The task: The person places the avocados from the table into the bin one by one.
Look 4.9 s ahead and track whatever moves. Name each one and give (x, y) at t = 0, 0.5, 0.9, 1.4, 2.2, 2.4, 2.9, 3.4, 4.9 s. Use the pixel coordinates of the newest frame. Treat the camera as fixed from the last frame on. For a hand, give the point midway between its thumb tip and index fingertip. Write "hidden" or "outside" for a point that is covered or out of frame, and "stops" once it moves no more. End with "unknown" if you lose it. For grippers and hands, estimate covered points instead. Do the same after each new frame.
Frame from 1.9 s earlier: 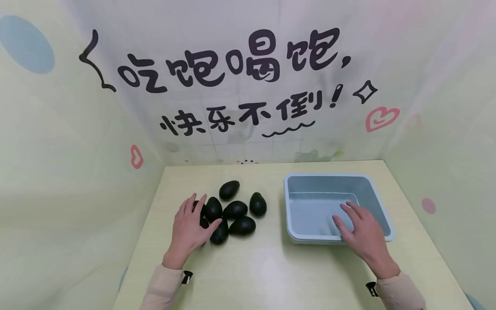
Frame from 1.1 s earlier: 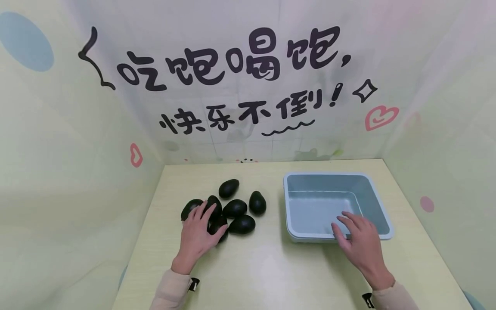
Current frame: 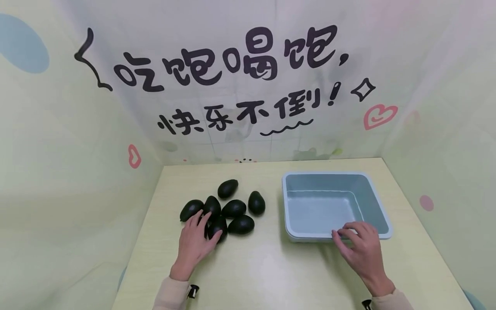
left hand: (209, 221) (204, 223) (199, 224) (198, 224) (196, 224) stops

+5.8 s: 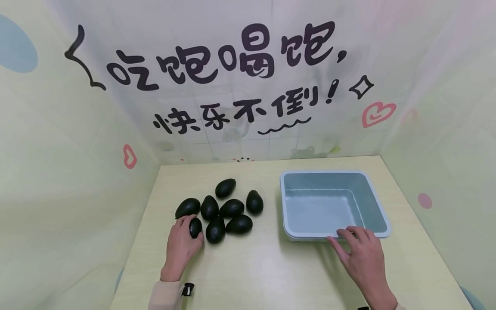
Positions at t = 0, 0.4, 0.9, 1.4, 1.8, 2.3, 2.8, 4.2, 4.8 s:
dark green avocado: (194, 228) (196, 228) (199, 229) (199, 228) (200, 228) (200, 226) (200, 226) (204, 222) (207, 219)
left hand: (191, 223) (193, 224) (196, 224) (196, 224) (197, 223) (197, 223) (197, 222) (202, 218) (205, 216)

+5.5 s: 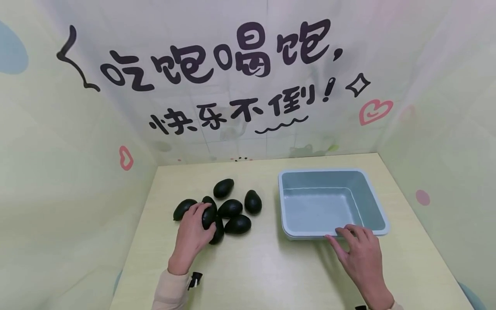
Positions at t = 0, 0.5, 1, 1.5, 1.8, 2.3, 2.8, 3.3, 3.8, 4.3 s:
dark green avocado: (208, 217) (207, 216) (208, 215) (209, 214) (210, 214) (209, 215) (212, 213) (218, 210) (223, 207) (227, 205)
left hand: (206, 214) (206, 213) (207, 212) (208, 211) (209, 211) (208, 212) (211, 209) (217, 206) (222, 203) (225, 201)

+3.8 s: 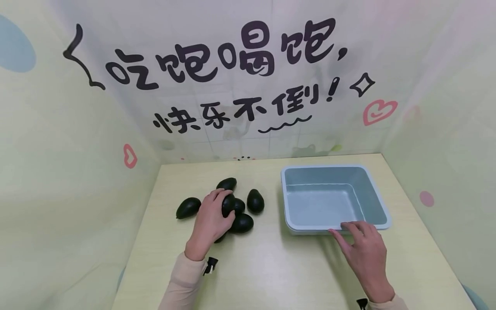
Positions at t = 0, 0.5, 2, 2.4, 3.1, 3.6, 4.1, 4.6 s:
dark green avocado: (226, 206) (230, 203) (241, 199) (247, 200) (255, 203) (260, 203) (267, 203) (272, 202)
left hand: (225, 201) (228, 200) (240, 196) (246, 197) (253, 199) (258, 199) (265, 199) (270, 199)

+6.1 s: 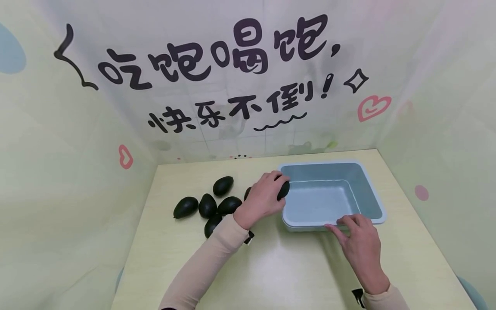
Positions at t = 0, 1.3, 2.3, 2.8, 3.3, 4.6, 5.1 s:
dark green avocado: (281, 190) (299, 192) (306, 199) (306, 200) (307, 212) stops
left hand: (280, 187) (298, 194) (303, 201) (303, 201) (303, 198) (290, 196) (284, 191)

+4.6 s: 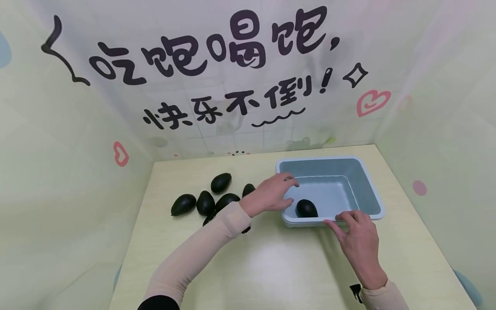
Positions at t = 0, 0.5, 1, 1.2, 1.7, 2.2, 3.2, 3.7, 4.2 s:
left hand: (289, 193) (283, 188) (274, 185) (271, 188) (263, 192) (256, 192) (253, 193) stops

